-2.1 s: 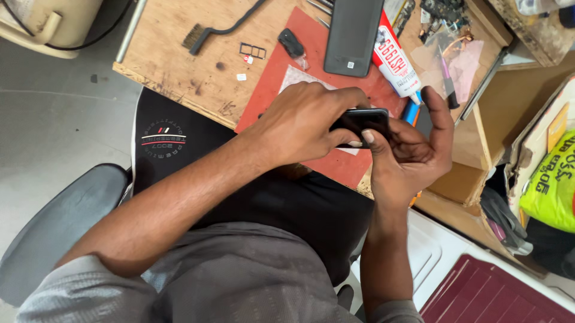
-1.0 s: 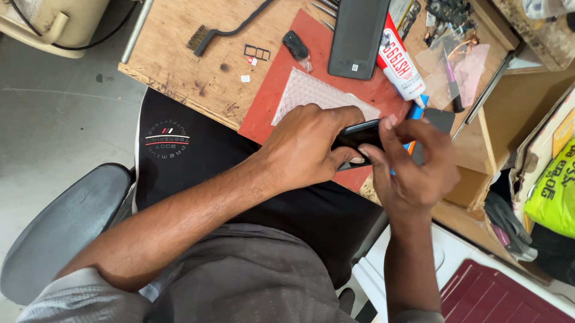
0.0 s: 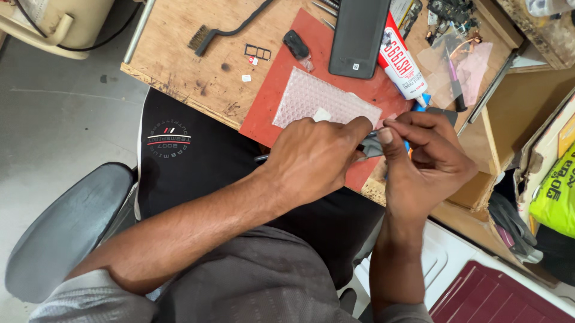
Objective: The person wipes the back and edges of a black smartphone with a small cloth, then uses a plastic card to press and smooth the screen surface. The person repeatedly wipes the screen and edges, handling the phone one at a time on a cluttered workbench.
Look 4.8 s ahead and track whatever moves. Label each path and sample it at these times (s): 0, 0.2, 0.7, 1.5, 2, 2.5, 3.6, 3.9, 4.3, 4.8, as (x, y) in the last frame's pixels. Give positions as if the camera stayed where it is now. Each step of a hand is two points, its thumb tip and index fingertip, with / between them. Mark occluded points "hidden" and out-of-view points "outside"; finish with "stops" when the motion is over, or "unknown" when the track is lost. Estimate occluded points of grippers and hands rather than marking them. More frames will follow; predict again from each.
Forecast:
black smartphone: (325, 151) (324, 147) (300, 115) stops
left hand: (360, 154)/(354, 137) (356, 154)/(355, 131) (328, 118)/(329, 91) (327, 125)/(326, 95) (327, 122)/(327, 92) (327, 121)/(327, 90) (329, 122)/(328, 93) (328, 121)/(328, 92) (330, 122)/(330, 92) (332, 124)/(329, 94)
right hand: (381, 127)/(390, 122) (394, 122)/(396, 119) (373, 105)/(378, 92) (358, 128)/(353, 99) (358, 128)/(351, 100) (369, 132)/(362, 101) (369, 136)/(360, 106) (370, 136)/(360, 107) (373, 136)/(368, 104) (376, 133)/(406, 95)

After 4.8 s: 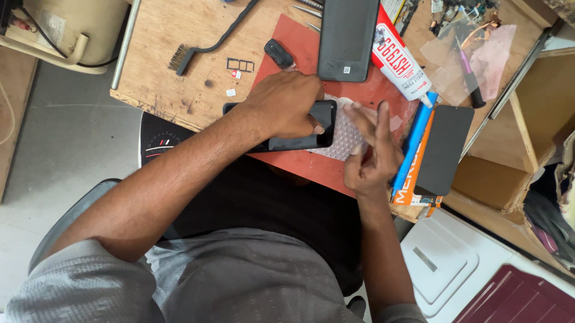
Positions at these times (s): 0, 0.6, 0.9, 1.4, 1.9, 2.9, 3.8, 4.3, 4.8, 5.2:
black smartphone: (282, 126) (278, 124) (279, 127) (286, 128) (348, 122) (356, 136) (322, 129) (312, 124) (317, 124) (317, 122)
left hand: (318, 129)/(313, 97) (316, 129)/(308, 98) (314, 131)/(308, 100) (326, 130)/(315, 95) (344, 106)/(339, 103) (347, 135)/(329, 138) (287, 103)/(266, 94) (290, 121)/(292, 86) (293, 126)/(301, 91) (293, 123)/(302, 90)
right hand: (360, 139)/(386, 97) (320, 101)/(369, 51) (329, 98)/(362, 47) (385, 92)/(420, 65) (350, 138)/(443, 93) (369, 148)/(474, 112) (338, 133)/(375, 66) (314, 136)/(316, 113) (283, 139)/(273, 135) (289, 141)/(276, 136)

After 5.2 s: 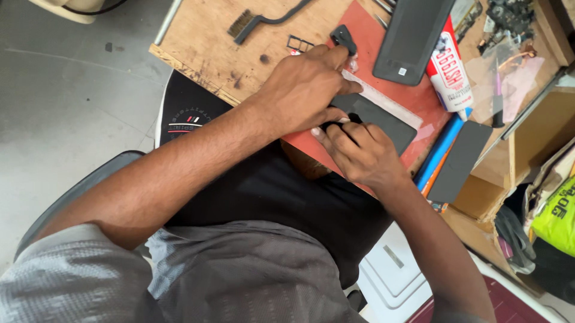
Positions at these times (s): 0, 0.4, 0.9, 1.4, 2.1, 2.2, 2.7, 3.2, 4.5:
right hand: (332, 137)/(323, 130) (335, 140)/(322, 128) (331, 143)/(327, 134) (324, 141)/(328, 141) (322, 138)/(318, 129) (320, 132)/(321, 131) (332, 141)/(327, 134) (319, 162)/(325, 135) (331, 148)/(322, 130)

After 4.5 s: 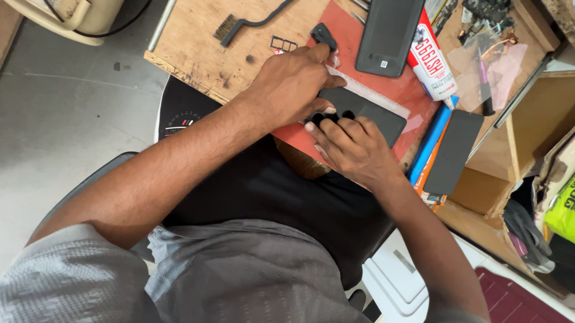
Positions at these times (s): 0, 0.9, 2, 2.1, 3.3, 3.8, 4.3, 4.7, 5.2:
left hand: (327, 111)/(342, 83) (328, 114)/(339, 84) (329, 111)/(341, 80) (335, 119)/(343, 73) (345, 127)/(371, 104) (346, 128)/(372, 103) (336, 124)/(372, 103) (347, 128)/(373, 106) (350, 128)/(374, 107)
right hand: (322, 143)/(311, 125) (359, 151)/(345, 137) (415, 161)/(407, 146) (413, 152)/(411, 142) (375, 167)/(375, 148) (345, 156)/(345, 133) (331, 156)/(336, 128) (364, 168)/(375, 143) (373, 167)/(380, 148)

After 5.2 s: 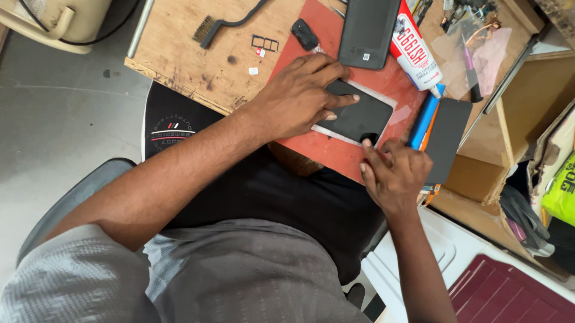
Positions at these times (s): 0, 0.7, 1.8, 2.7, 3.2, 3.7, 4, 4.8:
black smartphone: (347, 112) (346, 113) (349, 110) (397, 91) (346, 94) (345, 95) (343, 93) (339, 101)
left hand: (332, 122)/(354, 101) (327, 115)/(353, 102) (336, 118)/(350, 96) (406, 107)/(393, 89) (356, 65)/(360, 61) (359, 78)/(361, 65) (358, 75)/(356, 70) (354, 76)/(349, 73)
right hand: (359, 161)/(365, 142) (361, 166)/(363, 145) (418, 182)/(414, 153) (395, 140)/(421, 110) (361, 118)/(406, 96) (371, 106)/(397, 83) (372, 71)/(371, 42) (366, 108)/(367, 76)

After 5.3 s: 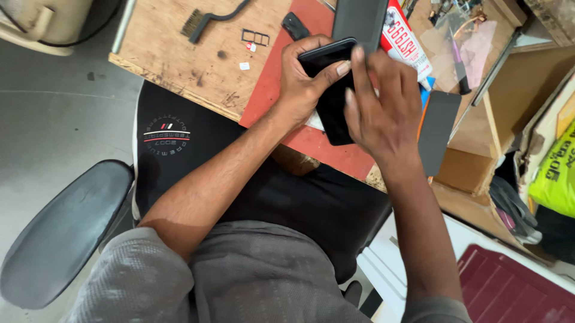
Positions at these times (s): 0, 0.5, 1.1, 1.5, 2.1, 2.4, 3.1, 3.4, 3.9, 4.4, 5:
left hand: (349, 65)/(343, 62) (349, 68)/(342, 65) (353, 69)/(347, 64) (351, 66)/(346, 64) (356, 73)/(351, 66) (355, 73)/(351, 65) (351, 74)/(351, 61) (351, 75)/(349, 64) (355, 74)/(354, 61) stops
right hand: (355, 92)/(358, 57) (370, 162)/(372, 139) (380, 60)/(408, 7) (337, 54)/(350, 48) (362, 34)/(357, 39) (366, 30)/(362, 40) (340, 76)/(347, 48) (350, 75)/(351, 43) (355, 78)/(358, 45) (346, 84)/(343, 49) (373, 63)/(369, 32)

